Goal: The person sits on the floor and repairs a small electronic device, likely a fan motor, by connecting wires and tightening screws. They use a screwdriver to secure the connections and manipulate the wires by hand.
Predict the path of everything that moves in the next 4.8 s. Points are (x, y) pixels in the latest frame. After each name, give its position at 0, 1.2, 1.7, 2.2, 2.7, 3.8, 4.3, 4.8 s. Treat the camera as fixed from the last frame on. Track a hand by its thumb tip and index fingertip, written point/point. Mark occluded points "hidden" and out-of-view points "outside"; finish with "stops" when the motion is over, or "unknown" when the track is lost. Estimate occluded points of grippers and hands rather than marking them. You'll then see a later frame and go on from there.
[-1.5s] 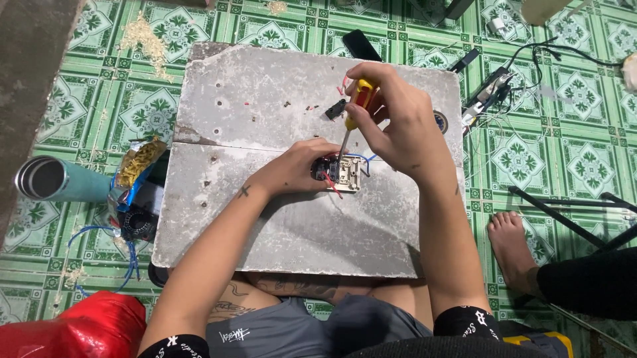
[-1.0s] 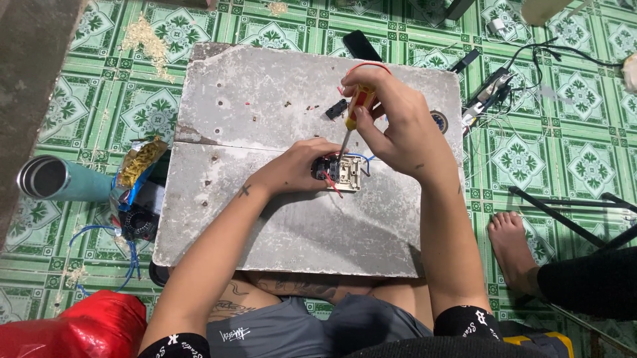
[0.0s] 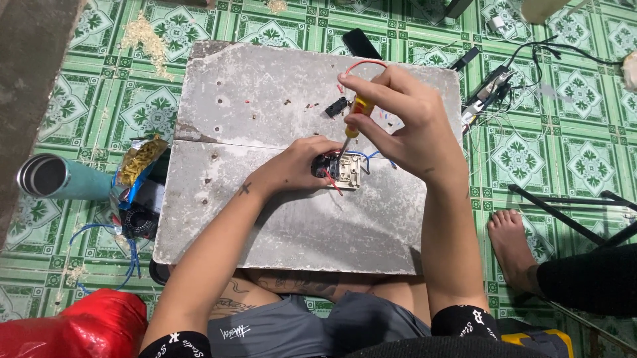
red and yellow screwdriver: (354, 121) (356, 121) (353, 129) (366, 123) (371, 137) (431, 113) (418, 130) (399, 128)
left hand: (330, 182)/(346, 147) (332, 182)/(348, 151) (333, 183)/(346, 146) (333, 183)/(349, 147) (330, 185)/(347, 149) (331, 183)/(348, 144) (325, 178)/(337, 140) (319, 163)/(327, 127)
right hand: (346, 115)/(342, 78) (349, 115)/(348, 74) (352, 121)/(345, 78) (351, 120)/(345, 72) (353, 128)/(349, 76) (437, 99)/(458, 75) (425, 146)/(443, 141) (376, 164)/(368, 155)

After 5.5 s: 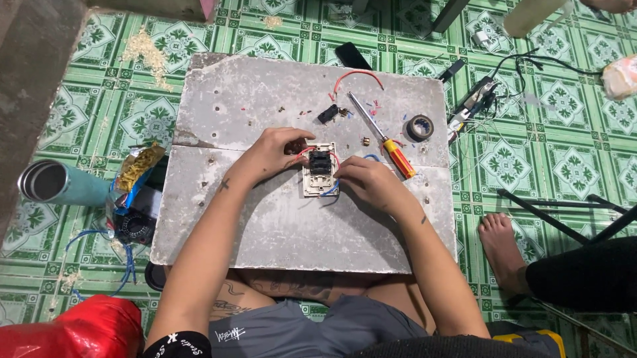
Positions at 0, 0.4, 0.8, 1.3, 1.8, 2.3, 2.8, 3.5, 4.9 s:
white socket plate with wires: (320, 170) (321, 169) (325, 172) (330, 168) (330, 170) (332, 171) (330, 173) (330, 173) (319, 217)
black switch module: (320, 163) (321, 163) (325, 165) (336, 167) (363, 153) (376, 154) (376, 157) (376, 160) (371, 175)
left hand: (308, 160)/(315, 137) (312, 169)/(316, 140) (326, 182)/(334, 145) (328, 185)/(337, 142) (325, 181)/(334, 147) (330, 183)/(338, 143) (330, 181)/(340, 147) (327, 162)/(337, 131) (285, 223)/(284, 173)
right hand: (344, 183)/(334, 177) (347, 181)/(336, 174) (338, 178)/(337, 162) (334, 183)/(340, 157) (356, 168)/(373, 145) (378, 169)/(382, 142) (372, 167)/(380, 143) (372, 169)/(378, 144) (366, 158)/(369, 144)

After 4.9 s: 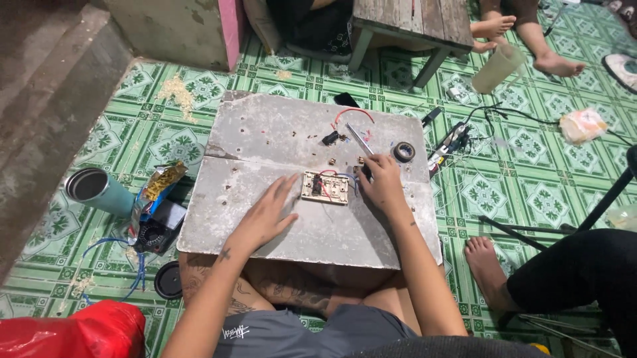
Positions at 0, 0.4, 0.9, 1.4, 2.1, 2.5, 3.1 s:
left hand: (294, 218)/(296, 176) (225, 208)/(214, 190) (229, 183)/(222, 168) (231, 169)/(221, 153) (230, 172)/(217, 154) stops
right hand: (361, 173)/(363, 162) (417, 226)/(428, 207) (413, 211)/(424, 198) (413, 199)/(424, 186) (412, 200)/(423, 187) (413, 200)/(424, 187) (415, 206)/(426, 190)

